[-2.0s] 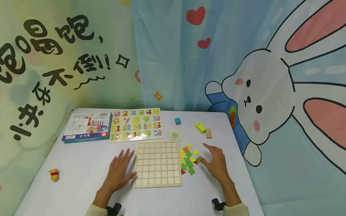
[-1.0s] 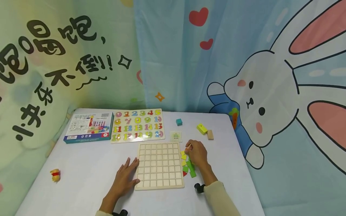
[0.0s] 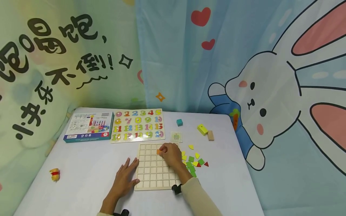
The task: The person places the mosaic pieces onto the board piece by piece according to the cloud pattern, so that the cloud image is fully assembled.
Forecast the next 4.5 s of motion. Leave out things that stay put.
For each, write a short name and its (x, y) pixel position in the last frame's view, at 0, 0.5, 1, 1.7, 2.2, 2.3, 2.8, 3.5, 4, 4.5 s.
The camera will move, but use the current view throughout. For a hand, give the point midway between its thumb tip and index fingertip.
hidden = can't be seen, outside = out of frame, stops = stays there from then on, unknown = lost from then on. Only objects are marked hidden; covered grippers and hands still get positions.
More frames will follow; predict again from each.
yellow quarter-circle tile: (191, 147) (190, 147) (191, 147) (180, 146) (167, 150) (166, 151) stops
yellow quarter-circle tile: (183, 154) (183, 154) (183, 154) hidden hidden hidden hidden (183, 152) (182, 153) (172, 154)
right hand: (165, 150) (191, 143) (194, 146) (183, 144) (172, 149) (171, 149) (172, 149) (186, 152) (185, 150) (175, 152)

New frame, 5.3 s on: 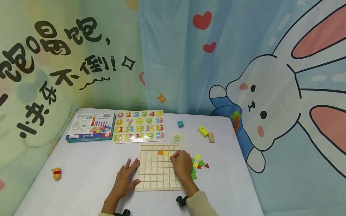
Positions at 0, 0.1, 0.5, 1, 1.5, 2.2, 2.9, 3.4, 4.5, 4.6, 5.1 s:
yellow quarter-circle tile: (184, 159) (184, 159) (184, 159) (184, 159) (186, 160) (176, 161) (172, 164) stops
yellow quarter-circle tile: (197, 157) (197, 157) (197, 157) (197, 157) (197, 157) (197, 157) (197, 157) hidden (180, 154) (175, 155) (156, 151)
right hand: (176, 155) (177, 156) (176, 156) (188, 156) (189, 159) (179, 159) (177, 161) (192, 154) (184, 152) (178, 152) (161, 149)

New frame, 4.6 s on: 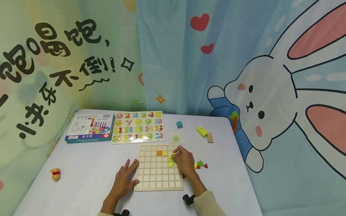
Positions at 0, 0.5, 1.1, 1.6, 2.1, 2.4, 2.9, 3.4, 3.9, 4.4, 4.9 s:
yellow quarter-circle tile: (174, 155) (155, 151) stops
yellow quarter-circle tile: (183, 165) (183, 165) (183, 165) (183, 165) (183, 165) (184, 164) (183, 161) (156, 157) (148, 159) stops
right hand: (177, 152) (160, 149) (158, 150) (163, 150) (189, 157) (187, 162) (185, 158) (162, 154) (153, 156) (154, 157) (178, 156)

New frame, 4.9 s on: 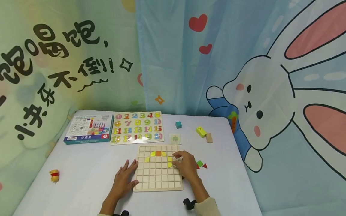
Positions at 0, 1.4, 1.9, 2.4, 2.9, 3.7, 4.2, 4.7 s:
yellow quarter-circle tile: hidden (170, 161) (151, 163) (147, 164) stops
green square tile: (191, 161) (191, 161) (191, 161) (191, 161) (191, 161) (190, 160) (187, 158) (158, 158)
right hand: (177, 157) (173, 159) (156, 161) (152, 162) (159, 160) (194, 159) (189, 155) (163, 154)

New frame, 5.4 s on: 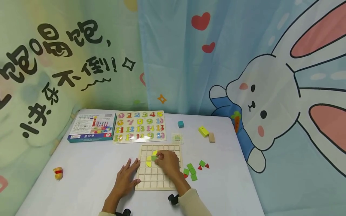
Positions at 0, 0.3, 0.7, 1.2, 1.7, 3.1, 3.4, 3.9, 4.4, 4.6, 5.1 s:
green square tile: (190, 166) (190, 166) (190, 166) (181, 163) (161, 158) stops
green square tile: (186, 172) (186, 172) (186, 172) (186, 172) (186, 172) (188, 171) (189, 172) (190, 167) (167, 158) stops
right hand: (161, 156) (180, 158) (192, 164) (183, 160) (166, 154) (188, 170) (190, 170) (191, 166) (173, 155) (171, 155) (179, 156)

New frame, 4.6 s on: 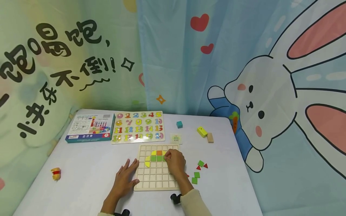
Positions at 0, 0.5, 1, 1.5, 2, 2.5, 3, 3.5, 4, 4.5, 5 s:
green square tile: (201, 163) (201, 163) (201, 163) (192, 160) (166, 163) (165, 164) (165, 164) (165, 164) (165, 164) hidden hidden
green square tile: (197, 175) (197, 175) (197, 175) (197, 175) (197, 175) (197, 175) (196, 175) (196, 175) (188, 172) (162, 164) (159, 165)
right hand: (169, 155) (178, 156) (205, 160) (195, 156) (171, 161) (169, 164) (196, 167) (198, 174) (190, 169) (167, 161) (165, 163)

